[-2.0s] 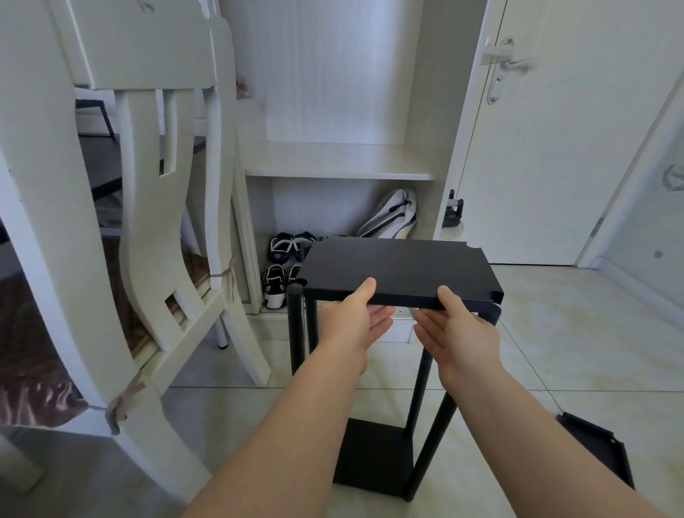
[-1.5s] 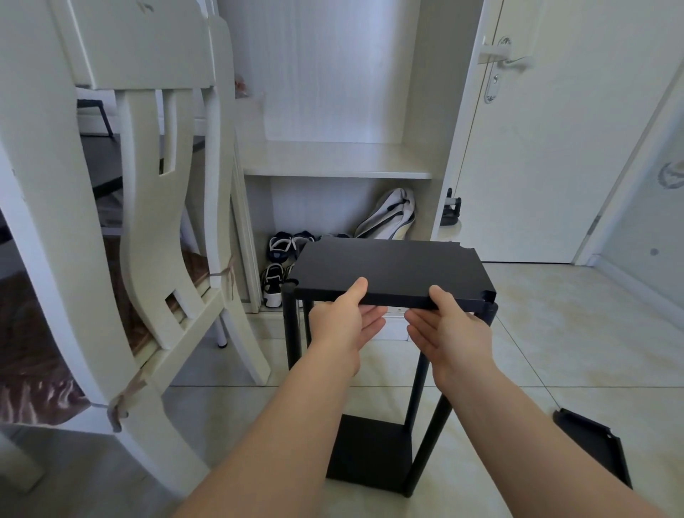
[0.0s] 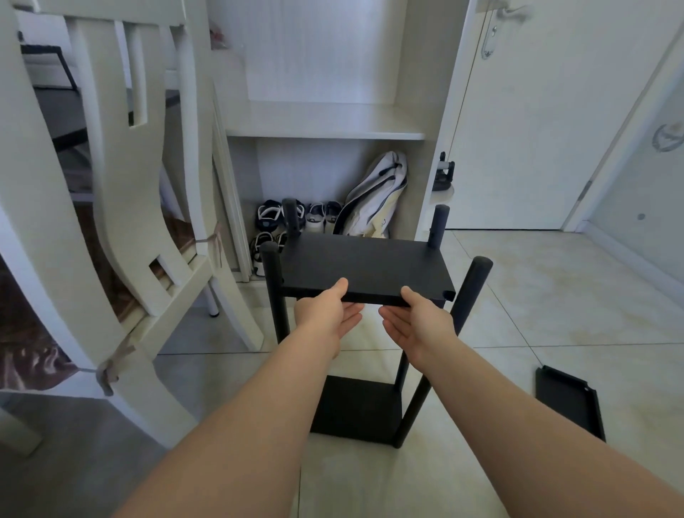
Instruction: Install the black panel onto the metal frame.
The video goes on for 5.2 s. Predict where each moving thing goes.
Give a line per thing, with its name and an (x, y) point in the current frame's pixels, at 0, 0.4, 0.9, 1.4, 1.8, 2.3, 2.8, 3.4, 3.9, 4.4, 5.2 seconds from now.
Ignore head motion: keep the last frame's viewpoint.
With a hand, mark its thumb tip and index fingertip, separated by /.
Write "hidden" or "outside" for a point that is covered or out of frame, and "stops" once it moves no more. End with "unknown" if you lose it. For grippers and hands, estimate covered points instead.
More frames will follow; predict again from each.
black shelf panel: (366, 267) (361, 303) (358, 333) (358, 339) (359, 343) (362, 343) (366, 337) (358, 340) (356, 341) (358, 341) (369, 322)
black four-post metal frame: (369, 347) (369, 347) (369, 347) (369, 347) (369, 347) (369, 347) (369, 347) (369, 347) (369, 347) (308, 372) (352, 345)
left hand: (348, 283)/(343, 294) (345, 324)/(339, 332) (340, 354)/(335, 359) (342, 359)/(336, 365) (343, 363)/(335, 367) (343, 361)/(338, 368) (349, 357)/(348, 361) (340, 358)/(337, 367) (339, 362)/(339, 371) (305, 333)/(282, 329) (311, 310)/(308, 298)
right hand: (398, 290)/(395, 295) (390, 330)/(387, 332) (385, 362)/(382, 366) (383, 365)/(379, 369) (383, 368)/(380, 372) (386, 366)/(380, 369) (394, 368)/(385, 370) (382, 367)/(377, 371) (382, 368)/(376, 371) (381, 369)/(378, 371) (400, 345)/(400, 364)

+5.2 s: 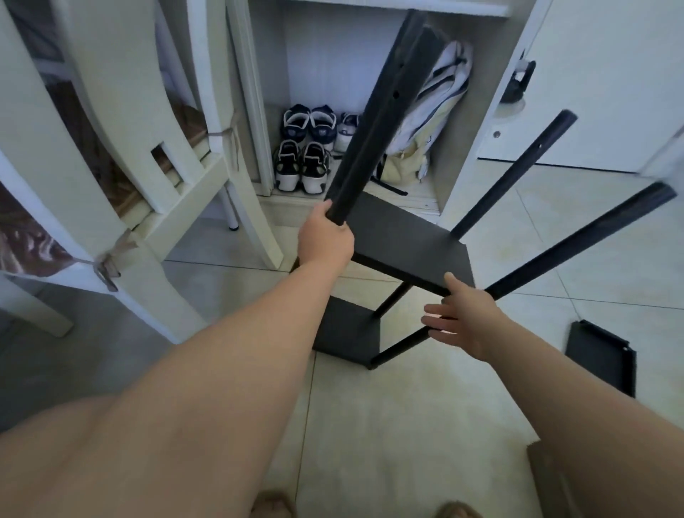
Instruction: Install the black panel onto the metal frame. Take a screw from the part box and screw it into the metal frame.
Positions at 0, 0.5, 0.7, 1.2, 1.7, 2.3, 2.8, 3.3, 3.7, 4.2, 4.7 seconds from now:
black shelf panel: (408, 244) (440, 286) (457, 309) (450, 335) (447, 328) (448, 308) (443, 304) (445, 306) (430, 307) stops
black four-post metal frame: (404, 254) (417, 270) (448, 288) (434, 303) (428, 307) (423, 297) (418, 296) (417, 300) (403, 302) (395, 300) (395, 300)
left hand: (339, 222)/(337, 208) (427, 238)/(429, 209) (458, 259)/(462, 236) (480, 312)/(461, 266) (469, 299)/(464, 304) (466, 289)/(461, 291) (460, 288)/(457, 289) (460, 299)/(459, 301) (445, 300)/(440, 302) (466, 288)/(450, 270) (588, 433)/(585, 406)
right hand: (442, 274)/(438, 296) (561, 267)/(575, 218) (561, 278)/(561, 230) (530, 306)/(525, 301) (536, 326)/(531, 316) (528, 313)/(522, 304) (523, 316)/(519, 310) (521, 327)/(517, 327) (505, 325)/(506, 330) (527, 350)/(531, 314) (643, 460)/(637, 423)

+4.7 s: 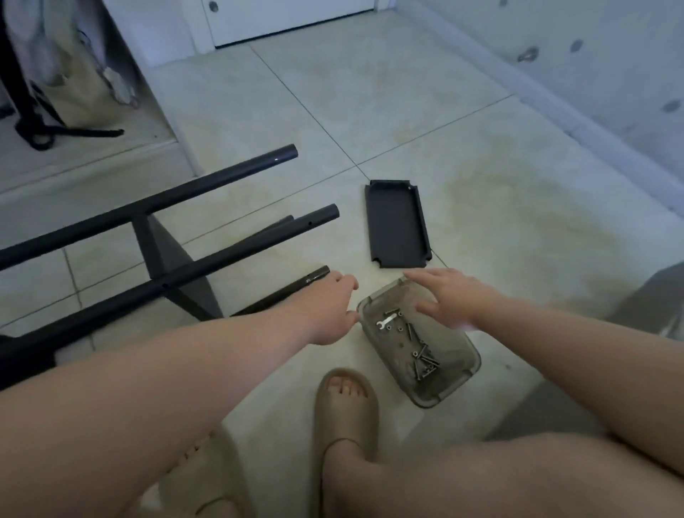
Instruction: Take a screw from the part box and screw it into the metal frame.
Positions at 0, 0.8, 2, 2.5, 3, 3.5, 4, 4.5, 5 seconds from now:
black four-post metal frame: (150, 280) (150, 280) (150, 280) (150, 280) (150, 280) (150, 280) (150, 280) (181, 279) (183, 279)
translucent plastic parts box: (419, 344) (429, 322) (436, 330) stops
silver screw: hidden hidden (359, 253) (208, 241) (188, 275) (192, 275) (197, 274) (195, 278) (186, 285)
left hand: (360, 310)/(357, 281) (380, 328)/(377, 325) (318, 308)/(307, 308) (127, 274)/(137, 277) (155, 253)/(148, 277) (175, 264)/(173, 276) (170, 282)/(176, 291) (168, 296)/(172, 296) (166, 296)/(173, 294)
right hand: (410, 299)/(403, 266) (418, 330)/(410, 314) (353, 261)/(355, 257) (194, 252)/(181, 255) (178, 277)/(169, 279) (184, 278)/(175, 280) (193, 275)/(182, 278) (188, 281)/(178, 284) (177, 288)/(163, 293)

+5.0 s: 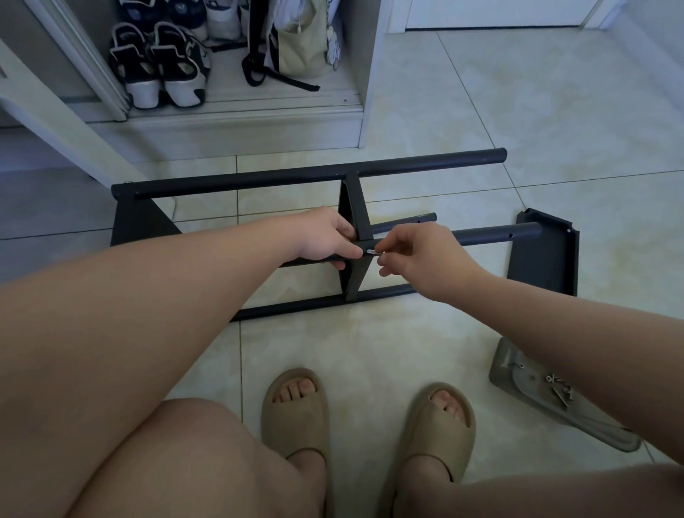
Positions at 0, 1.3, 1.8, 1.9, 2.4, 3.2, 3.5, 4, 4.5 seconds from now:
black shelf panel: (356, 235) (356, 226) (355, 225) (354, 224) (359, 252) stops
small silver nut: (538, 370) (538, 370) (538, 370) (538, 370) (538, 370) (538, 370) (538, 370) (555, 342) (582, 296)
left hand: (358, 255)/(358, 255) (363, 227)/(352, 251) (360, 228)/(353, 247) (358, 231)/(352, 244) (411, 213)/(410, 195) (521, 358)/(506, 339) (510, 360)/(517, 365) (514, 356)/(507, 360) (482, 268)/(474, 287)
right hand: (383, 254)/(377, 255) (374, 257)/(372, 258) (372, 250)/(376, 253) (370, 248)/(378, 249) (451, 279)/(448, 237) (544, 365)/(534, 351) (530, 375)/(520, 363) (531, 365)/(531, 362) (579, 301)/(578, 295)

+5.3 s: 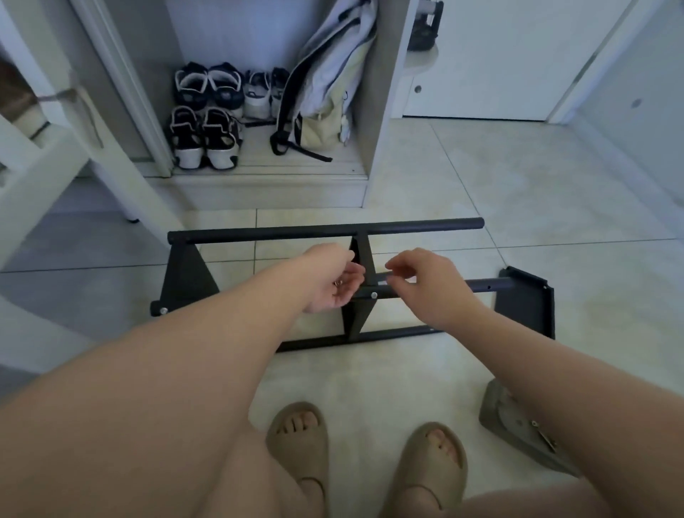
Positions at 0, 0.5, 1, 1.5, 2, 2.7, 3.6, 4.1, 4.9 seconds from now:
black shelf panel: (361, 286) (362, 279) (374, 306) (395, 353) (393, 347) (388, 343) (389, 337) stops
black four-post metal frame: (333, 285) (335, 285) (347, 304) (362, 342) (363, 345) (359, 346) (360, 344) (361, 344) (362, 350)
left hand: (349, 259)/(363, 276) (361, 265)/(351, 279) (374, 307)/(360, 315) (389, 363)/(378, 370) (382, 364)/(382, 368) (352, 351)/(377, 360) (380, 359)/(386, 363) (379, 359)/(387, 364) (380, 369)/(387, 368)
right hand: (391, 273)/(385, 264) (366, 288)/(378, 289) (373, 329)/(394, 332) (392, 393)/(412, 369) (389, 389)/(397, 315) (387, 379)/(394, 313) stops

